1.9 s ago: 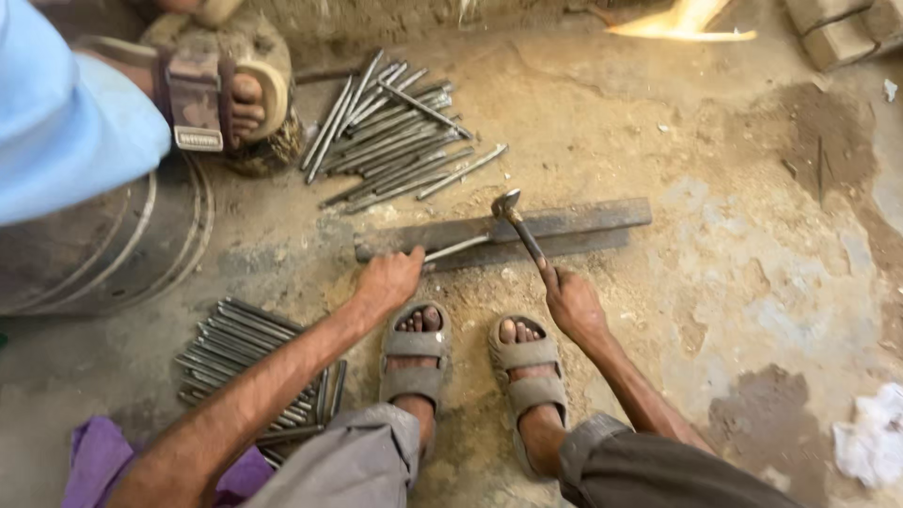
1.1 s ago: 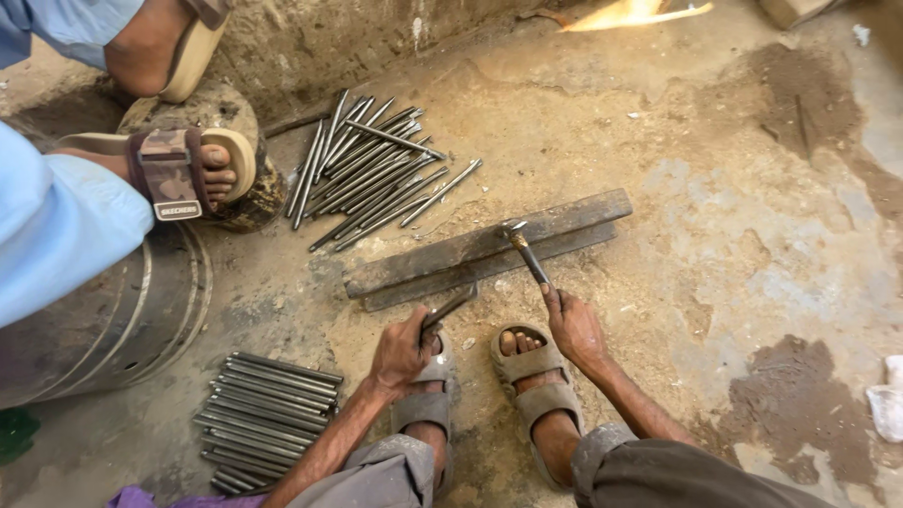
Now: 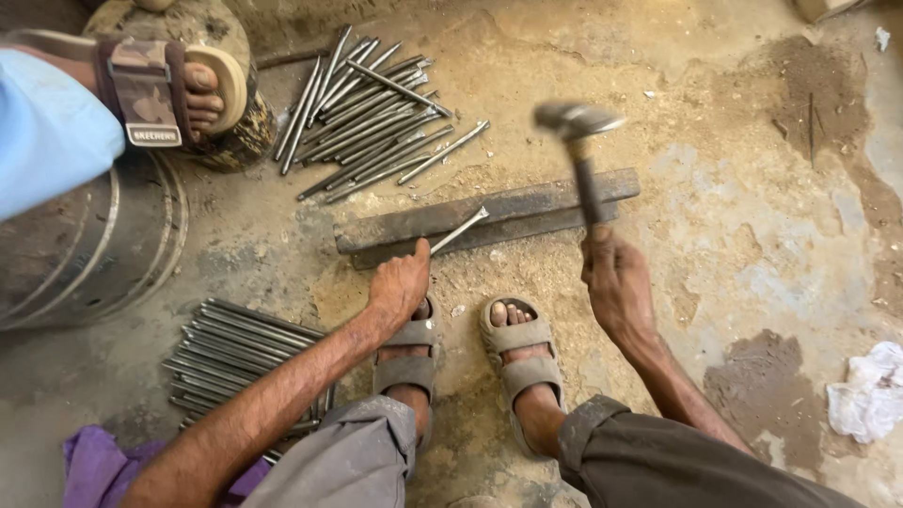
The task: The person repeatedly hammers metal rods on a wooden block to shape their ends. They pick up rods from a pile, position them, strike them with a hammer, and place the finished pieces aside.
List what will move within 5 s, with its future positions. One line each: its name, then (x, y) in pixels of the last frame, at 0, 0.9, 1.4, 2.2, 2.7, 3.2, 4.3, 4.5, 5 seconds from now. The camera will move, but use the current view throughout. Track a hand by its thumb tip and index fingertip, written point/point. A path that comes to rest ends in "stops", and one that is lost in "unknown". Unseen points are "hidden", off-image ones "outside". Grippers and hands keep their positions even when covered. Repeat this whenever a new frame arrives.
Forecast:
hammer: (583, 169) (528, 218) (541, 222) (536, 201) (536, 221) (557, 231) (522, 227) (552, 240) (562, 293)
steel rod: (456, 233) (440, 279) (467, 228) (471, 228) (471, 227) (458, 224) (458, 226) (439, 211) (319, 140)
left hand: (415, 266)/(412, 259) (436, 290)/(432, 285) (443, 249)/(444, 275) (448, 249)/(445, 275) (452, 244)/(435, 277) (430, 252)/(424, 242) (439, 257)/(427, 250) (426, 246)/(416, 244) (312, 206)/(285, 189)
right hand: (595, 242)/(577, 269) (547, 252)/(553, 280) (563, 264)/(558, 290) (560, 254)/(557, 277) (555, 252)/(555, 279) (579, 268)/(575, 305) (548, 257)/(554, 285) (571, 272)/(569, 297) (580, 317)/(580, 344)

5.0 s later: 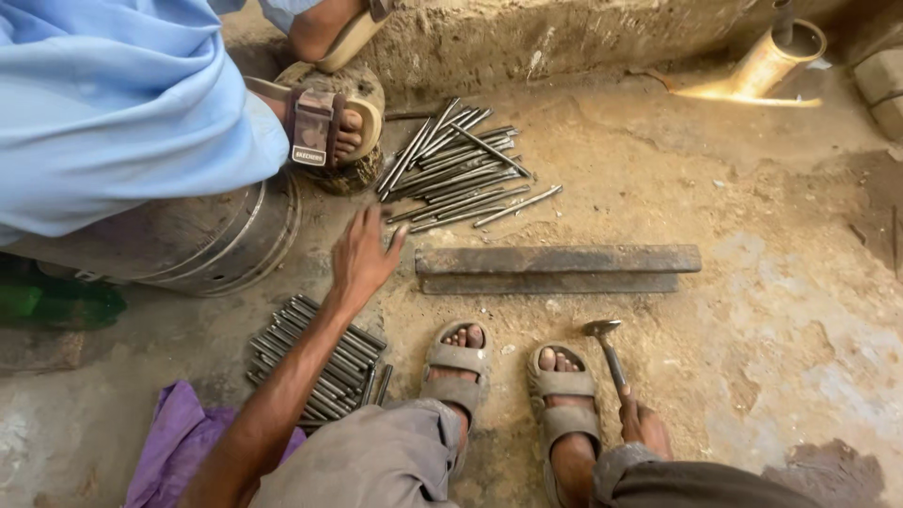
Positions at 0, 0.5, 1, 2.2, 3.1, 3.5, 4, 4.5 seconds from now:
hammer: (612, 361) (629, 373) (626, 377) (619, 383) (620, 341) (659, 267) (666, 216) (645, 209)
steel rod: (346, 323) (346, 323) (340, 317) (527, 343) (530, 276) (530, 276) (527, 270) (523, 273)
left hand: (400, 235)/(381, 217) (342, 334)/(363, 313) (358, 317)/(358, 313) (495, 350)/(494, 367) (489, 298)/(472, 303) (487, 296)/(466, 309) stops
right hand: (628, 389)/(625, 419) (636, 399)/(626, 430) (632, 403)/(621, 433) (623, 416)/(610, 445) (635, 386)/(620, 416) (678, 332)/(655, 359) (687, 295)/(661, 325) (663, 278)/(641, 310)

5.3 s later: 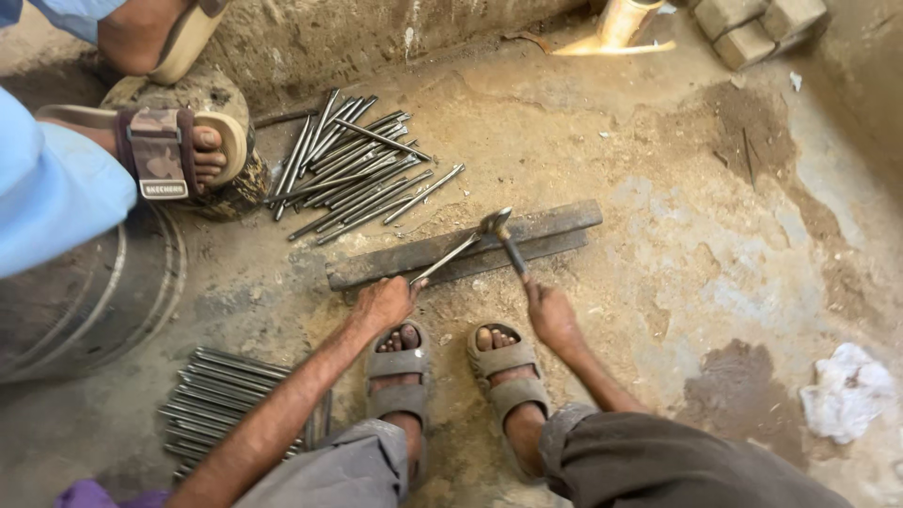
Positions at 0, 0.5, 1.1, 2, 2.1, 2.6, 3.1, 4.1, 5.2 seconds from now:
hammer: (508, 246) (520, 251) (517, 224) (517, 256) (531, 240) (516, 242) (515, 218) (490, 252) (511, 266)
steel rod: (444, 260) (443, 254) (443, 260) (448, 257) (450, 253) (448, 256) (447, 259) (427, 250) (433, 251)
left hand: (420, 288)/(401, 306) (415, 286)/(407, 275) (400, 288)/(401, 284) (408, 285)/(407, 279) (408, 288)/(406, 281) (410, 290)/(412, 276) (404, 292)/(406, 283) (384, 271)/(381, 271) (397, 273)/(395, 269)
right hand: (525, 278)/(531, 306) (543, 283)/(549, 309) (546, 267)/(537, 295) (533, 281)/(542, 304) (553, 271)/(557, 298) (536, 278)/(546, 303) (536, 260)/(546, 287) (513, 275)/(524, 302) (530, 295)/(536, 306)

